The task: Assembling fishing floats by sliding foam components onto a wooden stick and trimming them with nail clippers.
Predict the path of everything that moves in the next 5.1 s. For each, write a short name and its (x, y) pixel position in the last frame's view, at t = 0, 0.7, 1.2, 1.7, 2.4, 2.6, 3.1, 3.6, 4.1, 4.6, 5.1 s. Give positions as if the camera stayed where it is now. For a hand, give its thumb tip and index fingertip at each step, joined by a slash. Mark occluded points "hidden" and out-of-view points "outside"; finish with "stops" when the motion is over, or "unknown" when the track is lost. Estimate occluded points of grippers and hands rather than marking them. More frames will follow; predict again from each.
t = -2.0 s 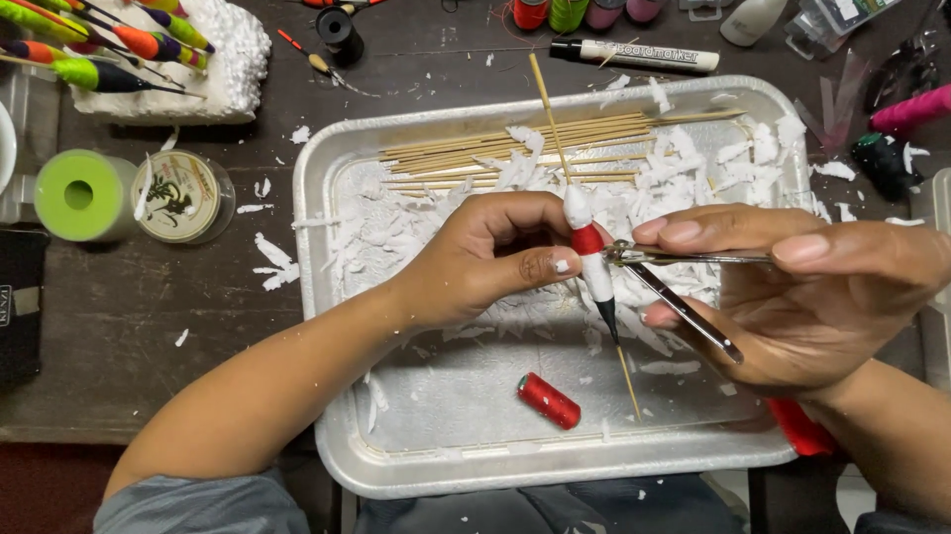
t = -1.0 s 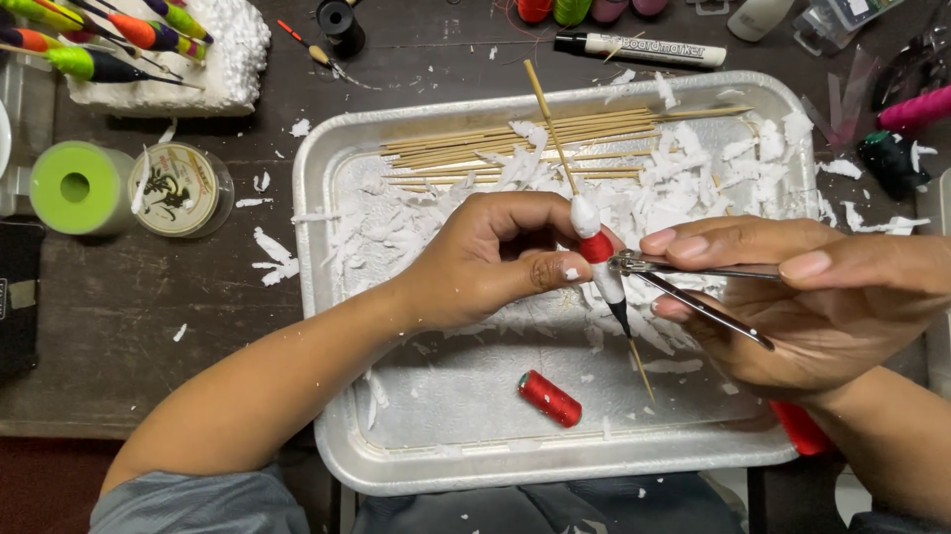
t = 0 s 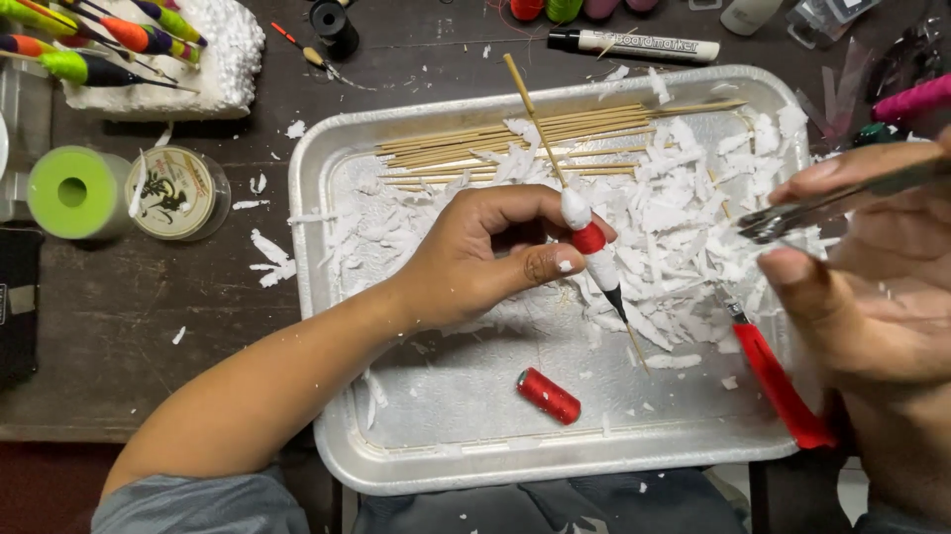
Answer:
white foam fishing float with red band on a wooden stick: (590, 243) (552, 183) (555, 175) (563, 178) (600, 185) (606, 182) (605, 187) (600, 188) (589, 181) stops
metal nail clippers: (825, 205) (876, 232) (861, 234) stops
left hand: (583, 260)/(590, 243) (548, 210)/(558, 180) (551, 198)/(561, 171) (563, 203)/(567, 181) (575, 219)/(569, 217) (580, 226)/(579, 228) (578, 233)/(578, 229) (581, 234)/(581, 229) (586, 240)/(584, 243) stops
right hand: (773, 254)/(930, 123) (836, 241)/(871, 170) (829, 212)/(870, 167) (647, 277)/(654, 223) (646, 262)/(657, 248) (653, 261)/(661, 249) (663, 245)/(683, 221) (679, 230)/(689, 228) (673, 225)/(688, 228) (683, 230)/(689, 230) (693, 224)/(693, 228)

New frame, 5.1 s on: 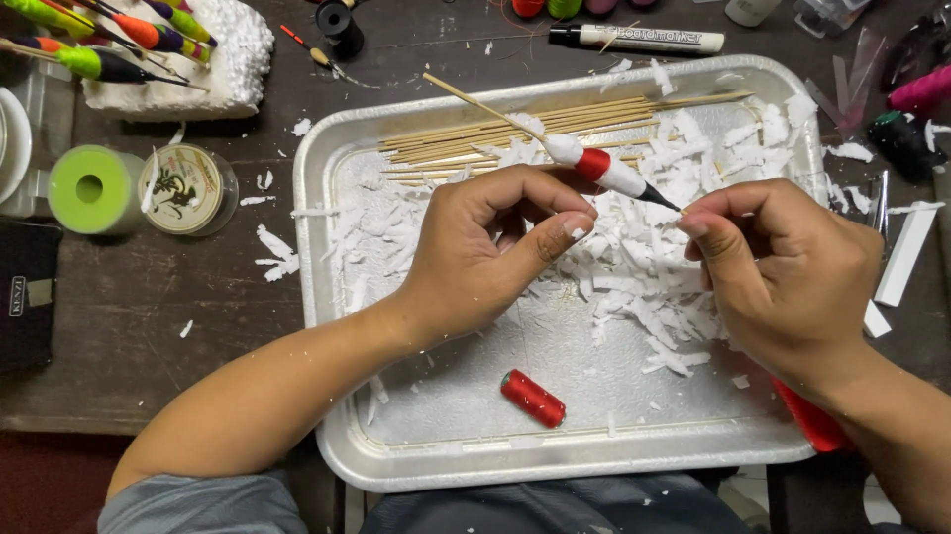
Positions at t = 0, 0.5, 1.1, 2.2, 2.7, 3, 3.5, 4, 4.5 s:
white foam fishing float with red band on a wooden stick: (596, 166) (593, 171) (596, 177) (634, 139) (622, 150) (619, 148) (610, 154) (598, 169) (633, 121)
red thread spool: (532, 399) (521, 402) (520, 408) (547, 413) (541, 410) (541, 410) (541, 410) (538, 400) (560, 398)
right hand: (698, 208)/(699, 214) (697, 210)/(696, 222) (698, 207)/(692, 235) (690, 233)/(699, 249) (695, 225)/(696, 241) (692, 225)/(695, 241) (689, 228)/(689, 248) (685, 232)/(670, 259) (701, 222)/(708, 222)

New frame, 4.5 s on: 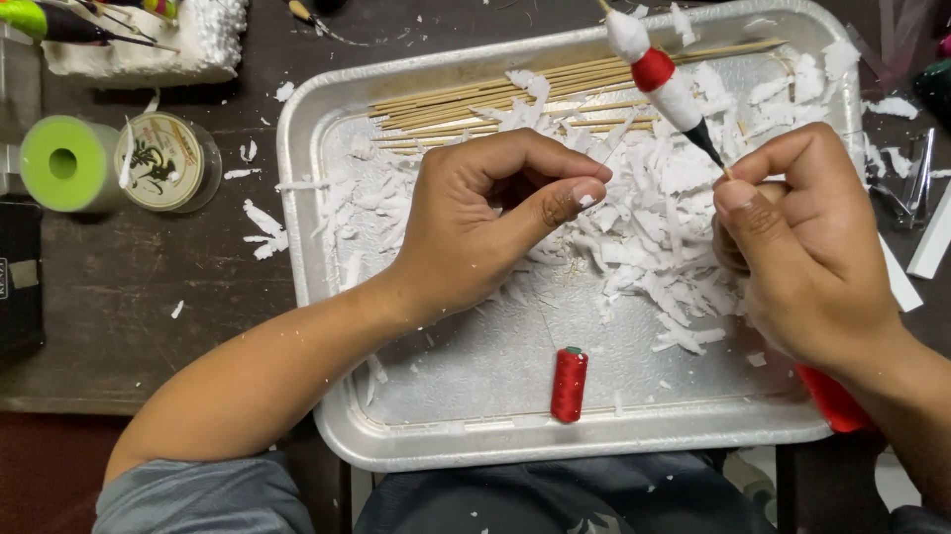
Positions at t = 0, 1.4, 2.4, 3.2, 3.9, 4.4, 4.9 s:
white foam fishing float with red band on a wooden stick: (654, 73) (625, 107) (619, 131) (622, 140) (607, 171) (575, 133) (584, 123)
red thread spool: (569, 384) (584, 383) (607, 382) stops
left hand: (596, 190)/(600, 182) (598, 201)/(604, 185) (599, 198)/(606, 185) (598, 197)/(602, 186) (600, 199)/(614, 160) (575, 163)/(578, 126) (580, 164)/(580, 121)
right hand: (728, 187)/(735, 188) (728, 170)/(722, 199) (735, 177)/(716, 224) (730, 179)/(714, 250) (707, 203)/(703, 276) (679, 212)/(698, 201) (688, 200)/(720, 194)

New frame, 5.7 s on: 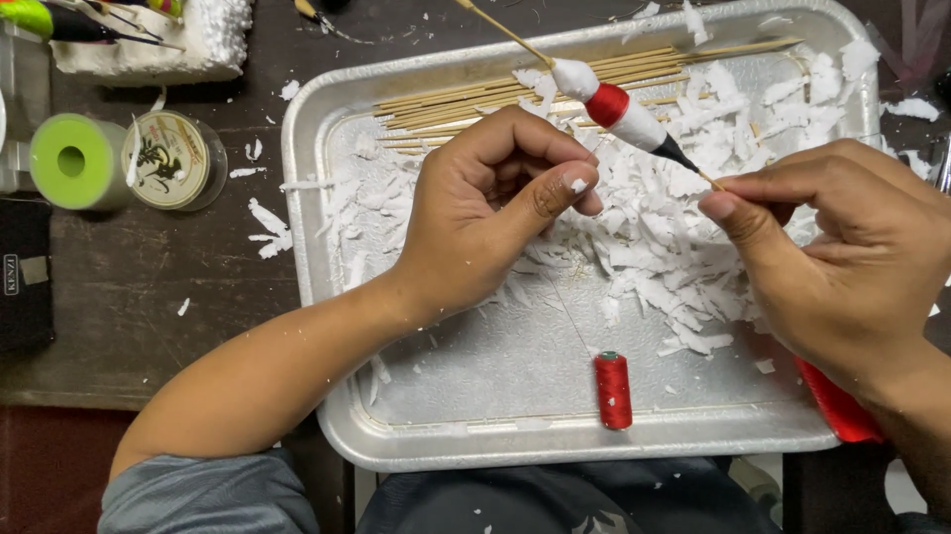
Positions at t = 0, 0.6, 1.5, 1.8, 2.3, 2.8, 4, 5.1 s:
white foam fishing float with red band on a wooden stick: (609, 107) (605, 120) (608, 114) (604, 119) (620, 106) (619, 105) (586, 146) (619, 116)
red thread spool: (612, 390) (612, 390) (597, 361) (594, 359) (591, 330) (622, 335) (645, 375) (645, 375)
left hand: (587, 176)/(586, 173) (586, 178)/(587, 174) (588, 179)/(585, 180) (588, 177)/(584, 179) (586, 178)/(584, 179) (585, 180)/(583, 181) (587, 183)/(583, 138) (583, 185)/(584, 181)
right hand: (702, 189)/(731, 189) (697, 199)/(721, 194) (701, 193)/(716, 192) (700, 191)/(716, 194) (706, 191)/(712, 189) (719, 180)/(713, 186) (682, 247)/(671, 231) (711, 187)/(714, 188)

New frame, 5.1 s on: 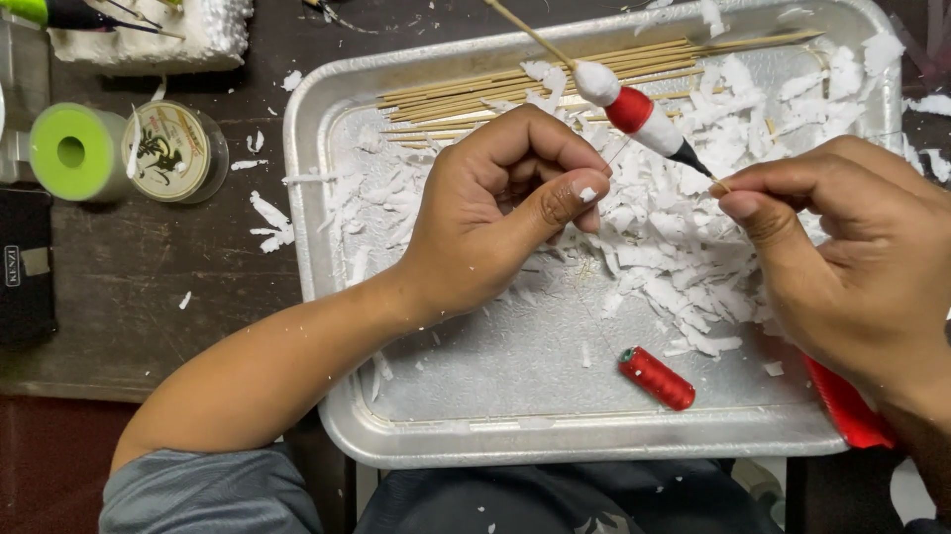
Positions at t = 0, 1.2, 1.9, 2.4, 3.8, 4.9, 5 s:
white foam fishing float with red band on a wooden stick: (632, 111) (617, 119) (604, 146) (622, 125) (617, 130) (610, 150) (608, 146)
red thread spool: (655, 378) (655, 378) (655, 378) (655, 378) (591, 399) (582, 385) (582, 385)
left hand: (595, 184)/(596, 179) (596, 177)/(591, 175) (595, 184)/(596, 137) (599, 179)/(589, 177) (598, 181)/(590, 177) (598, 185)/(598, 135) (599, 181)/(596, 138)
right hand: (726, 186)/(729, 187) (733, 194)/(703, 217) (705, 236)/(679, 244) (715, 205)/(724, 196) (727, 199)/(702, 220) (713, 237)/(682, 272) (706, 241)/(691, 241)

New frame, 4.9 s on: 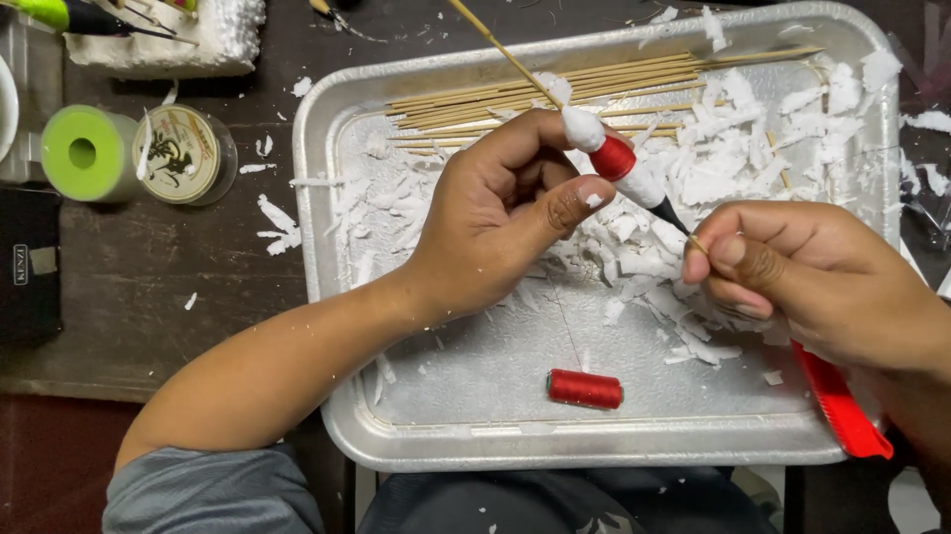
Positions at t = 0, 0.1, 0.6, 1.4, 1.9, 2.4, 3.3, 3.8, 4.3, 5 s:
white foam fishing float with red band on a wooden stick: (614, 159) (611, 154) (628, 141) (622, 140) (625, 142) (610, 156) (618, 150) (601, 158) (618, 160) (616, 154)
red thread spool: (584, 389) (584, 389) (579, 381) (567, 361) (612, 364) (653, 366) (595, 359) (588, 357) (588, 357) (654, 351)
left hand: (602, 193)/(603, 145) (603, 189)/(600, 147) (600, 186)/(607, 169) (604, 187)/(603, 185) (598, 183)/(595, 176) (606, 187)/(617, 158) (605, 192)/(616, 148) (604, 191)/(620, 139) (605, 200)/(625, 152) (604, 196)/(627, 131)
right hand: (713, 245)/(683, 279) (706, 249)/(692, 248) (723, 209)/(726, 208) (739, 201)/(720, 228) (738, 214)/(718, 264) (724, 232)/(700, 238) (729, 204)/(724, 207) (731, 209)/(714, 217) (730, 203)/(736, 206) (740, 197)/(739, 209)

